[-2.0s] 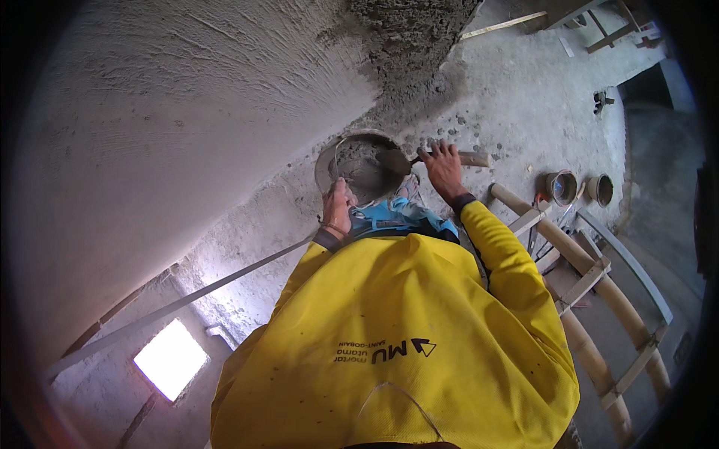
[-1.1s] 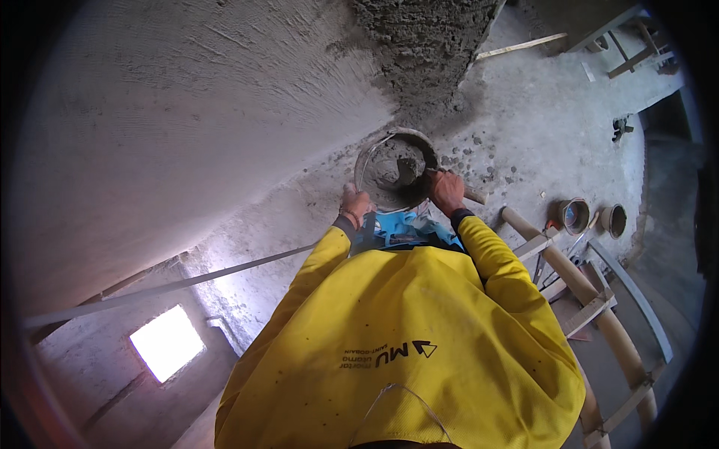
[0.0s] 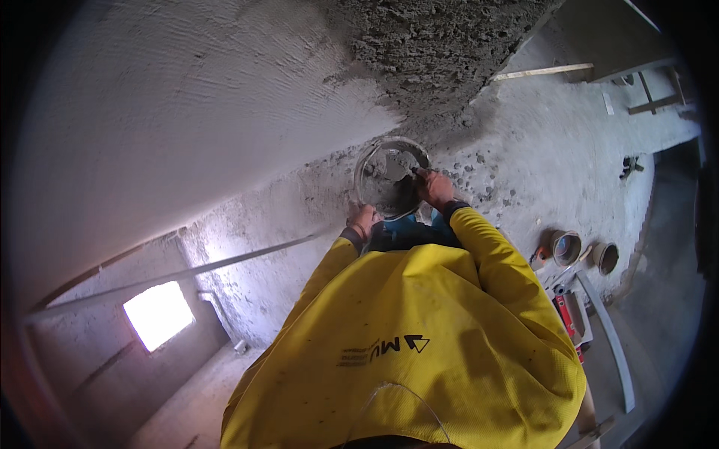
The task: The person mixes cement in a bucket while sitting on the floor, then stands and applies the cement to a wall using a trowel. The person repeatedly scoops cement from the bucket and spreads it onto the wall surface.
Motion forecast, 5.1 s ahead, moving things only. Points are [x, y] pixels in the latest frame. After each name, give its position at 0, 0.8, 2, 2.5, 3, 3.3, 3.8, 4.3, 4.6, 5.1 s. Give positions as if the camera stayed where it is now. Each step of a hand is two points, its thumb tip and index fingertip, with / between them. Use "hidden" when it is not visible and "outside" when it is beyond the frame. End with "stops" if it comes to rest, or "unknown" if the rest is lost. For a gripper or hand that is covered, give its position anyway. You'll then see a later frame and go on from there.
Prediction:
round bucket of cement: [392, 177] [403, 160] [395, 166] [396, 168] [400, 164] [410, 159] [417, 159] [406, 155] stops
steel trowel with wooden handle: [418, 174] [485, 149] hidden outside [549, 79] [454, 150] [454, 174] [545, 91] hidden hidden
left hand: [370, 205]/[368, 201] [396, 193]/[390, 195] [397, 196]/[386, 203] [395, 199]/[387, 204] [398, 196]/[390, 197] [399, 192]/[396, 190] [396, 192]/[390, 198] [394, 190]/[388, 190] [390, 188]/[387, 187] [396, 194]/[386, 198]
right hand: [417, 184]/[420, 175] [490, 157]/[496, 142] unknown

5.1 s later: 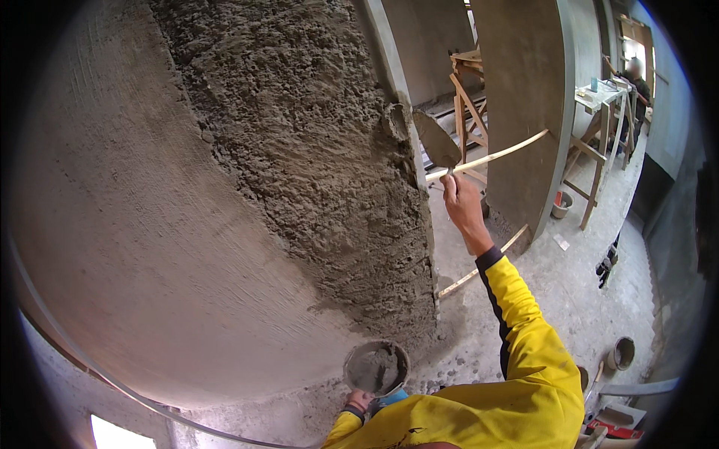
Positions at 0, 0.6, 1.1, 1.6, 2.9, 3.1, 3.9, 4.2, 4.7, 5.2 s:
round bucket of cement: [376, 368] [374, 369] [380, 372] [388, 374] [383, 372] [378, 372] [377, 377] [396, 385] [397, 385] [388, 383]
steel trowel with wooden handle: [449, 172] [413, 209] [428, 318] [408, 368] [443, 127] [425, 160] [411, 366] [434, 370] [420, 382] [416, 382]
right hand: [441, 176]/[440, 183] [419, 211]/[405, 221] [428, 324]/[432, 317] [406, 377]/[404, 374] [448, 126]/[443, 140] [425, 164]/[421, 172] [417, 374]/[414, 367] [439, 372]/[435, 366] [417, 387]/[414, 383] [419, 387]/[417, 379]

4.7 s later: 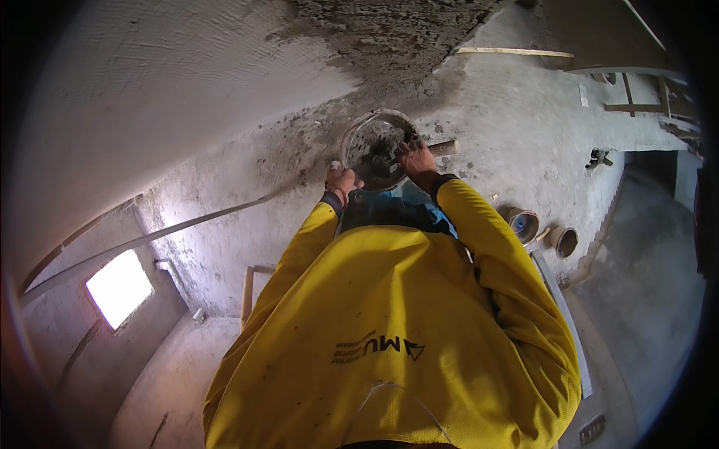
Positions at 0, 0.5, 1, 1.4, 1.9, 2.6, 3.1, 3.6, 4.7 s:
round bucket of cement: [380, 149] [369, 142] [385, 142] [403, 136] [401, 136] [391, 149] [403, 136] [425, 141] [405, 129]
steel trowel with wooden handle: [407, 154] [402, 151] [568, 56] hidden hidden outside [458, 141] [473, 131] [634, 97]
left hand: [349, 171]/[346, 167] [349, 171]/[346, 172] [374, 168]/[379, 165] [386, 163]/[378, 158] [387, 159]/[384, 156] [387, 185]/[386, 180] [406, 170]/[393, 175] [410, 171]/[401, 167] [386, 160]/[383, 156]
right hand: [403, 159]/[399, 151] [404, 159]/[404, 147] [571, 79]/[573, 67] unknown

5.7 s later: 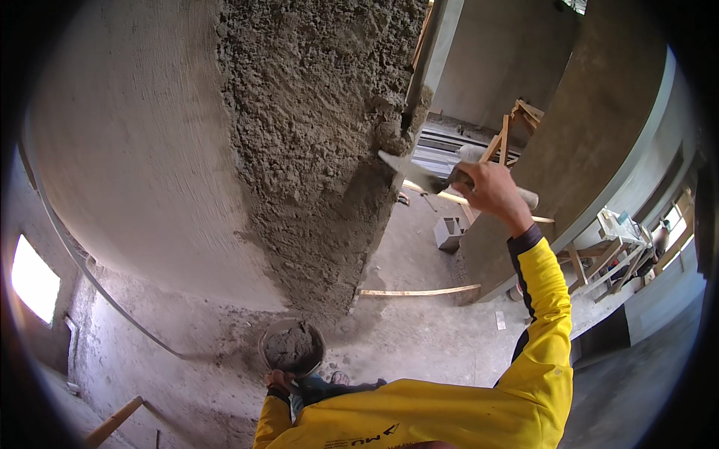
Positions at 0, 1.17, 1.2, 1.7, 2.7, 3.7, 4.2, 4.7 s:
round bucket of cement: [292, 348] [296, 350] [296, 352] [312, 355] [307, 349] [303, 344] stops
steel trowel with wooden handle: [449, 181] [474, 193] [448, 211] [349, 336] [339, 341] [429, 149] [418, 144] [407, 200]
left hand: [279, 372]/[279, 370] [282, 370]/[280, 367] [283, 371]/[280, 368] [296, 376]/[292, 372] [287, 374]/[282, 371] [283, 361]/[286, 361] [293, 373]/[291, 373] [289, 368]/[287, 369]
right hand: [459, 185]/[462, 173] [472, 210]/[472, 195] [462, 231]/[459, 214] [351, 337]/[351, 334] [342, 345]/[343, 336] [430, 161]/[422, 170] [407, 162]/[410, 157] [391, 216]/[403, 208]

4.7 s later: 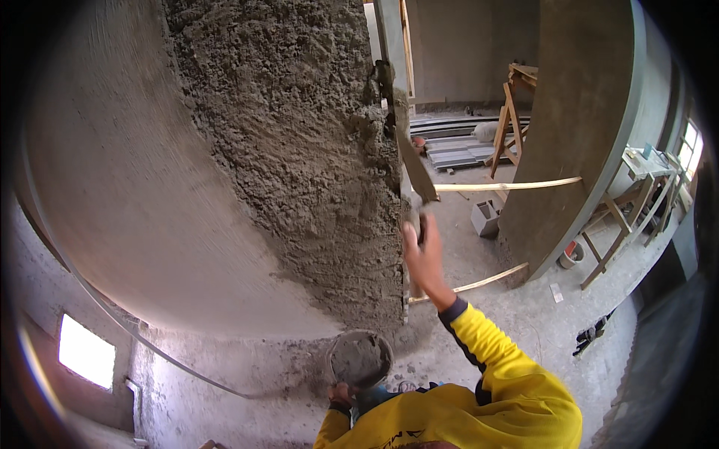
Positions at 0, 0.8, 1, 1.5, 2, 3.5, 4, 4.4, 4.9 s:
steel trowel with wooden handle: [419, 204] [394, 361] [402, 361] [418, 247] [429, 164] [404, 216] [404, 334] [386, 362] [396, 358]
right hand: [407, 225]/[418, 213] [395, 370]/[390, 362] [403, 366]/[401, 357] [423, 269]/[425, 256] [434, 171]/[428, 186] [409, 229]/[400, 231] [407, 337]/[405, 328] [385, 371]/[380, 366] [395, 365]/[397, 351]

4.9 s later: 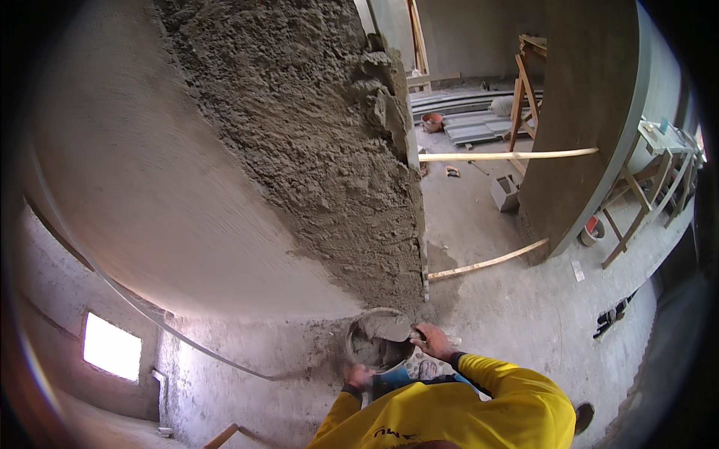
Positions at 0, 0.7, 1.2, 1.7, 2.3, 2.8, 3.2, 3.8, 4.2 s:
steel trowel with wooden handle: [413, 335] [424, 66] [441, 103] [403, 119] [362, 183] [421, 326] [412, 343] [421, 267] [408, 55]
left hand: [375, 370]/[366, 373] [371, 367]/[367, 368] [365, 363]/[366, 362] [373, 370]/[367, 370] [373, 372]/[368, 370] [366, 370]/[363, 368] [369, 370]/[365, 368] [369, 363]/[366, 360] [369, 356]/[366, 353]
right hand: [412, 341]/[414, 327] [428, 67]/[432, 86] [437, 103]/[436, 118] [408, 120]/[397, 127] [364, 194]/[354, 197] [428, 327]/[419, 322] [409, 350]/[405, 348] [423, 278]/[431, 265] [411, 60]/[399, 72]

